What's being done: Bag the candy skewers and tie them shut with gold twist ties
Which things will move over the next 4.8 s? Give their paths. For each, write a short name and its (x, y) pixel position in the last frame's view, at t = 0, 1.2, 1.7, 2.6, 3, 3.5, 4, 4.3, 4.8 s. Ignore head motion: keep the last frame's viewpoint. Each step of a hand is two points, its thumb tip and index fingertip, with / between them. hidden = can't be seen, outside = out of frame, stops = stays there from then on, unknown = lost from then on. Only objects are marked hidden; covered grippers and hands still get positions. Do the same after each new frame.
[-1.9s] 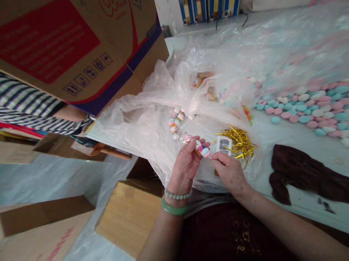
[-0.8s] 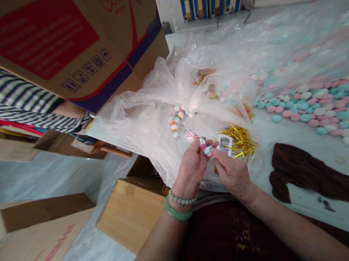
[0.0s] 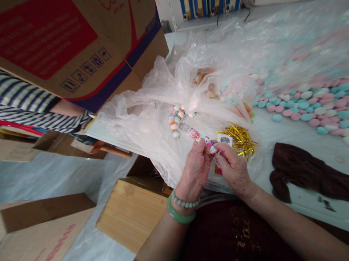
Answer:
pastel candy skewer: (205, 144) (200, 146) (197, 145) (203, 139) (197, 138) (197, 139) (212, 133) (194, 130) (194, 136)
clear printed candy bag: (197, 137) (195, 143) (192, 141) (202, 138) (195, 136) (196, 138) (212, 132) (195, 128) (195, 134)
left hand: (202, 138)/(208, 140) (191, 131)/(194, 133) (197, 134)/(195, 133) (218, 145)/(218, 157) (210, 141)/(210, 145) (212, 143)/(215, 142) (217, 146)/(220, 154) (194, 143)/(197, 149) (196, 144)/(196, 149)
right hand: (217, 155)/(212, 147) (211, 157)/(214, 162) (210, 159)/(214, 164) (222, 151)/(215, 150) (216, 156)/(208, 157) (212, 150)/(211, 154) (210, 142)/(209, 135) (210, 137)/(207, 136) (217, 137)/(216, 140)

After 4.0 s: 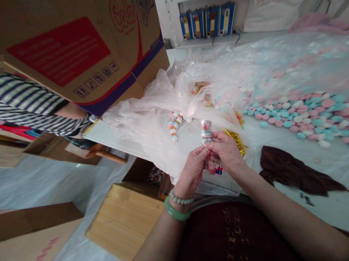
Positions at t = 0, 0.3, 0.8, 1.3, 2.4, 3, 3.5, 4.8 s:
pastel candy skewer: (207, 136) (191, 133) (191, 139) (194, 139) (196, 139) (195, 140) (195, 140) (204, 139)
clear printed candy bag: (207, 134) (192, 131) (192, 137) (194, 138) (196, 137) (196, 138) (195, 138) (204, 137)
gold twist tie: hidden hidden hidden hidden (216, 141) (217, 138) (216, 144) (211, 154)
left hand: (211, 146)/(214, 154) (191, 145)/(193, 150) (193, 146)/(193, 151) (196, 148)/(195, 151) (197, 148)/(197, 152) (198, 147)/(197, 152) (198, 147)/(197, 152) (206, 146)/(204, 155)
right hand: (205, 143)/(204, 138) (205, 140)/(203, 139) (212, 141)/(211, 144) (216, 140)/(214, 143) (217, 137)/(219, 138) (221, 134)/(220, 137) (216, 135)/(215, 138) (212, 157)/(212, 158)

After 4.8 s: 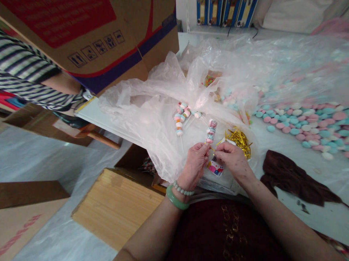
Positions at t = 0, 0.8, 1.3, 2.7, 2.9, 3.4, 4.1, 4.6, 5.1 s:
pastel candy skewer: (210, 134) (241, 166) (229, 106) hidden hidden hidden hidden hidden hidden
clear printed candy bag: (211, 132) (245, 166) (231, 104) hidden hidden hidden hidden hidden hidden
gold twist tie: (215, 151) (216, 138) (216, 125) hidden hidden hidden hidden hidden hidden
pastel candy skewer with orange slices: (179, 125) (179, 125) (179, 125) (175, 126) (176, 130) (192, 142) (199, 147) (200, 136) (209, 120)
left hand: (212, 142)/(208, 151) (223, 167)/(217, 172) (215, 132)/(214, 123) (131, 158)/(130, 155) (135, 146)/(138, 143) (184, 128)/(189, 132) (192, 135)/(194, 137) (187, 130)/(189, 128) (195, 142)/(198, 143)
right hand: (216, 154)/(216, 155) (219, 169)/(217, 173) (219, 125)/(225, 135) (186, 142)/(186, 143) (195, 141)/(193, 146) (214, 154)/(213, 159) (211, 155)/(210, 160) (214, 143)/(212, 148) (220, 128)/(218, 130)

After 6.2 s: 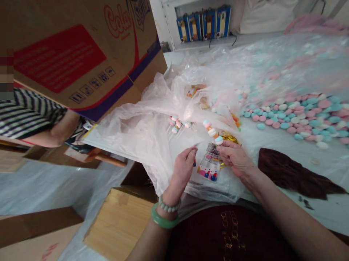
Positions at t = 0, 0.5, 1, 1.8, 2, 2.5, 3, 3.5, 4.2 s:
pastel candy skewer with orange slices: (213, 133) (197, 137) (201, 133) (197, 136) (198, 136) (200, 135) (201, 134) (194, 136) (203, 134)
clear printed candy bag: (210, 162) (203, 160) (185, 151) (191, 152) (189, 153) (192, 154) (191, 155) (192, 152) (187, 149)
left hand: (197, 151)/(200, 153) (208, 158)/(208, 161) (193, 149)/(194, 149) (193, 147)/(192, 152) (187, 146)/(190, 153) (193, 148)/(194, 158) (185, 146)/(183, 152) (198, 152)/(199, 152) (193, 147)/(193, 149)
right hand: (216, 148)/(219, 150) (203, 153)/(206, 153) (196, 153)/(200, 153) (194, 155)/(199, 154) (196, 152)/(202, 155) (197, 152)/(203, 155) (199, 154)/(202, 155) (201, 150)/(205, 154) (202, 151)/(205, 151)

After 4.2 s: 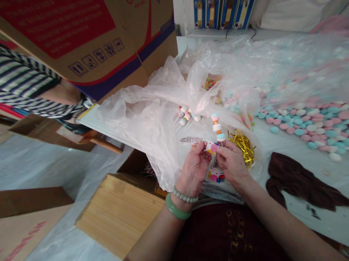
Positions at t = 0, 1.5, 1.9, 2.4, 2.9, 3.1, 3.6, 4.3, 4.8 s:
pastel candy skewer with orange slices: (218, 129) (217, 135) (207, 148) (205, 149) (207, 152) (205, 153) (207, 152) (204, 151) (203, 150)
clear printed candy bag: (199, 144) (186, 144) (180, 143) (177, 142) (178, 143) (178, 144) (181, 144) (184, 141) (190, 140)
left hand: (204, 142)/(204, 144) (192, 141)/(194, 142) (185, 140)/(187, 140) (183, 140)/(183, 140) (187, 142)/(187, 143) (188, 140)/(186, 143) (190, 142)/(188, 144) (195, 141)/(196, 143) (198, 141)/(201, 144)
right hand: (215, 147)/(218, 148) (224, 150)/(222, 153) (220, 161)/(215, 161) (223, 162)/(219, 160) (223, 163)/(219, 161) (223, 164)/(219, 163) (220, 162)/(220, 166) (220, 164)/(216, 164) (212, 164)/(215, 166)

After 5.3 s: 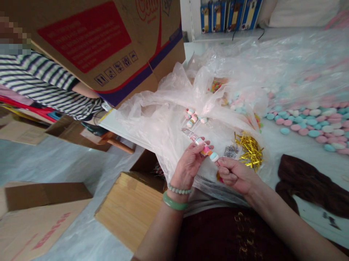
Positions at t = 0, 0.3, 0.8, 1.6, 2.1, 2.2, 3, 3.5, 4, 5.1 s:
pastel candy skewer with orange slices: (206, 149) (205, 150) (207, 149) (211, 147) (202, 149) (200, 148) (204, 141) (203, 140) (202, 142) (212, 141)
clear printed candy bag: (197, 140) (196, 141) (201, 142) (206, 139) (196, 145) (193, 144) (202, 140) (202, 140) (200, 141) (212, 139)
left hand: (205, 142)/(205, 140) (201, 137)/(206, 141) (202, 140)/(209, 145) (214, 145)/(217, 148) (198, 138)/(200, 138) (195, 137)/(198, 139) (219, 153)/(217, 159) (215, 147)/(219, 151) unknown
right hand: (216, 163)/(219, 165) (215, 163)/(217, 164) (213, 161)/(213, 164) (215, 158)/(219, 166) (217, 163)/(218, 168) (217, 163)/(218, 169) (222, 159)/(219, 154) (222, 158)/(213, 155) (217, 154)/(215, 159) (223, 157)/(223, 160)

